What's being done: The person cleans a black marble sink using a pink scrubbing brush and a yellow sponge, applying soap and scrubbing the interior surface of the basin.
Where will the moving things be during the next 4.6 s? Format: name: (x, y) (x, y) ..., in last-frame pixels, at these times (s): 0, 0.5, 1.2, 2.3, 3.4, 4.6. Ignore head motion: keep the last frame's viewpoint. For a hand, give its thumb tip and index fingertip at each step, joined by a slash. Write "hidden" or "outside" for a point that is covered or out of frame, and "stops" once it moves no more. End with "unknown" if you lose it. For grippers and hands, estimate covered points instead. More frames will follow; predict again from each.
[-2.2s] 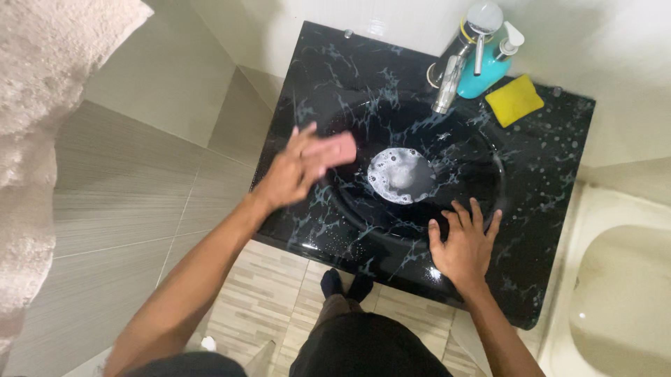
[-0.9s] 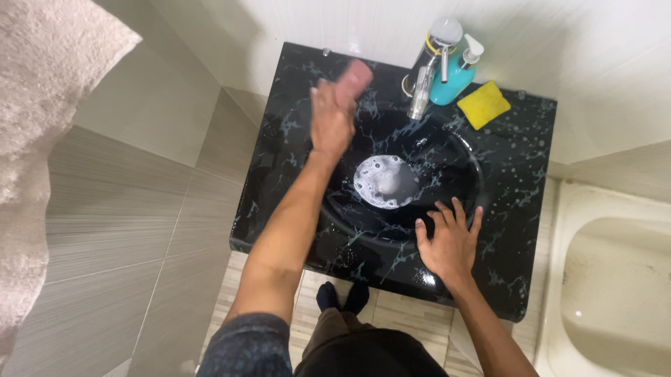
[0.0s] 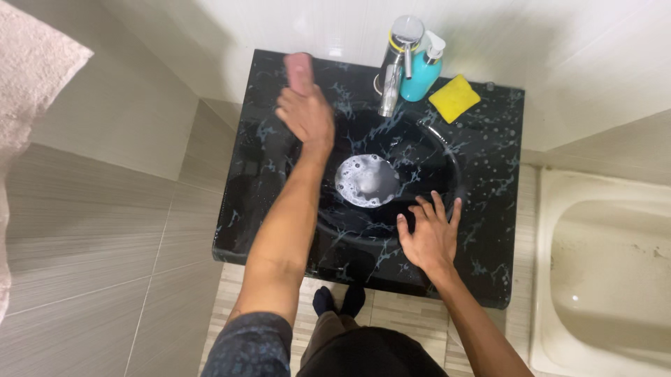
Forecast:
pink scrubbing brush: (300, 76) (337, 95) (282, 73) (366, 148) (379, 169) (376, 173)
left hand: (324, 89)/(311, 77) (331, 107)/(322, 91) (313, 93)/(304, 76) (347, 161)/(369, 139) (374, 184)/(375, 166) (367, 185)/(395, 173)

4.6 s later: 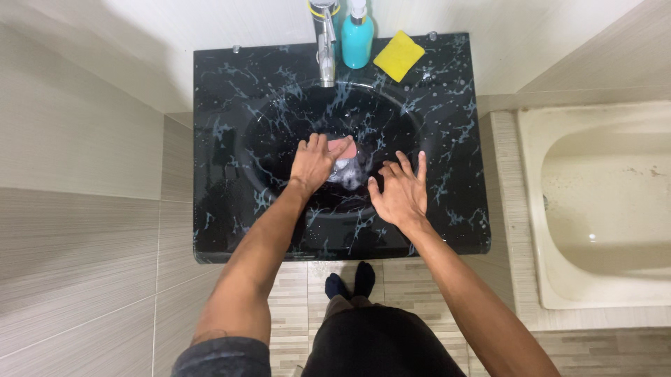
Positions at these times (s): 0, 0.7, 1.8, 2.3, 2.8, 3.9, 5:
pink scrubbing brush: (339, 149) (347, 161) (340, 148) (335, 158) (337, 155) (338, 151) (338, 148)
left hand: (333, 163)/(357, 145) (338, 165)/(346, 140) (348, 168)/(354, 141) (330, 172)/(340, 154) (327, 164)/(327, 145) (328, 170)/(337, 160) (328, 169)/(336, 163)

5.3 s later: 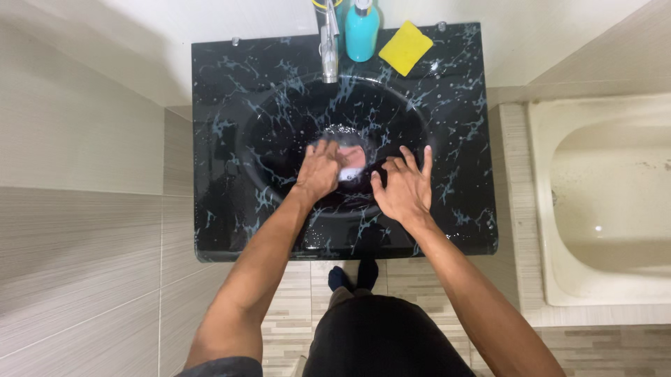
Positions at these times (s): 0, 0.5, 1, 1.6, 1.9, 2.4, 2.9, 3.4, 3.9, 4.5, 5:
pink scrubbing brush: (347, 157) (335, 146) (343, 161) (329, 155) (312, 139) (368, 158) (333, 116) (359, 188) (330, 138) (309, 160) (381, 175)
left hand: (332, 164)/(345, 152) (327, 168)/(337, 159) (320, 171)/(333, 166) (312, 167)/(334, 159) (306, 156)/(316, 137) (376, 168)/(375, 146) (327, 137)/(334, 121) (364, 180)/(368, 170) (330, 156)/(329, 124) (320, 176)/(309, 164) (382, 182)/(380, 168)
right hand: (376, 174)/(388, 167) (375, 173)/(387, 166) (375, 172)/(387, 166) (376, 172)/(388, 167) (375, 172)/(387, 166) (380, 168)/(387, 162) (379, 168)/(388, 160) (376, 166)/(391, 146) (384, 167)/(388, 154) (404, 175)/(408, 156) (409, 174)/(409, 151)

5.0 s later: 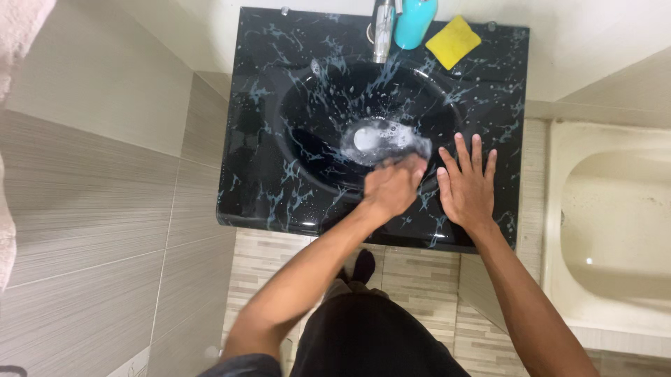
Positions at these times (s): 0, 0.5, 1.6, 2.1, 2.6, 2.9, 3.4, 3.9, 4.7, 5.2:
pink scrubbing brush: (410, 169) (356, 168) (355, 131) (425, 161) (346, 91) (395, 145) (344, 149) (421, 174) (389, 221) (381, 233)
left hand: (411, 174)/(410, 162) (350, 171)/(350, 160) (342, 143)/(353, 129) (427, 162)/(433, 138) (339, 114)/(350, 95) (392, 159)/(395, 135) (343, 164)/(341, 153) (426, 182)/(423, 162) (388, 231)/(394, 216) (371, 239)/(367, 237)
right hand: (440, 171)/(442, 149) (438, 172)/(442, 151) (439, 173)/(444, 154) (439, 174)/(446, 154) (438, 174)/(446, 153) (440, 174)/(447, 154) (440, 171)/(446, 152) (443, 167)/(446, 148) (433, 170)/(440, 148) (406, 220)/(413, 188)

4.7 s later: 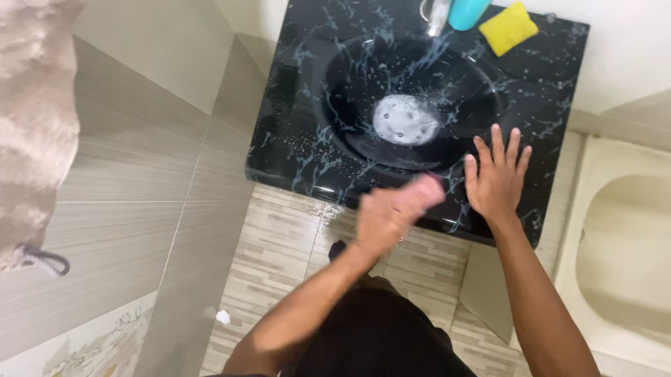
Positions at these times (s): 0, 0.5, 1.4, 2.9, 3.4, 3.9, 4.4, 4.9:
pink scrubbing brush: (419, 196) (406, 209) (296, 210) (428, 191) (372, 199) (454, 192) (474, 188) (424, 196)
left hand: (416, 206)/(425, 192) (395, 214)/(391, 211) (302, 209)/(279, 209) (321, 142)/(314, 127) (344, 152)/(346, 134) (347, 153)/(349, 135) (344, 151)/(346, 132) (340, 148)/(341, 130)
right hand: (467, 158)/(478, 138) (431, 203)/(444, 172) (446, 207)/(477, 182) (422, 193)/(429, 179) (379, 200)/(389, 194) (454, 191)/(454, 190) (469, 183)/(468, 189) (430, 203)/(426, 201)

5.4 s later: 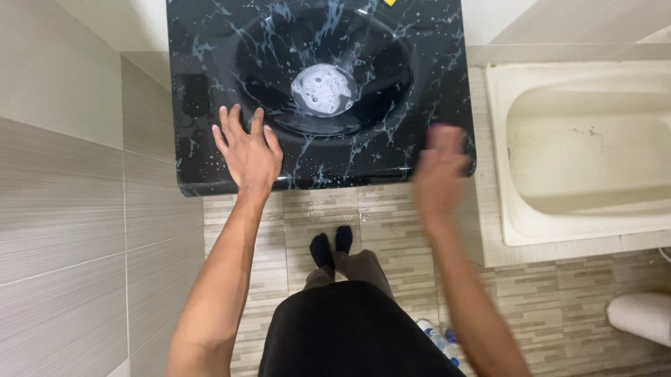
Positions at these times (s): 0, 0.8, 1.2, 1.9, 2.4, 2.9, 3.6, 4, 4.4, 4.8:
pink scrubbing brush: (443, 146) (331, 170) (442, 178) (460, 177) (453, 177) (412, 192) (289, 218) (355, 196) (261, 208) (321, 199)
left hand: (267, 128)/(259, 109) (273, 130)/(265, 108) (278, 128)/(264, 107) (278, 130)/(263, 108) (275, 132)/(260, 111) (273, 132)/(261, 112) (263, 208)/(286, 202) (336, 187)/(355, 186) (247, 197)/(269, 192) (297, 187)/(320, 186)
right hand: (424, 148)/(438, 130) (320, 180)/(319, 162) (436, 173)/(466, 184) (444, 170)/(456, 188) (470, 174)/(442, 171) (407, 182)/(402, 181) (299, 203)/(293, 212) (385, 127)/(393, 109) (387, 129)/(402, 99) (386, 132)/(401, 101)

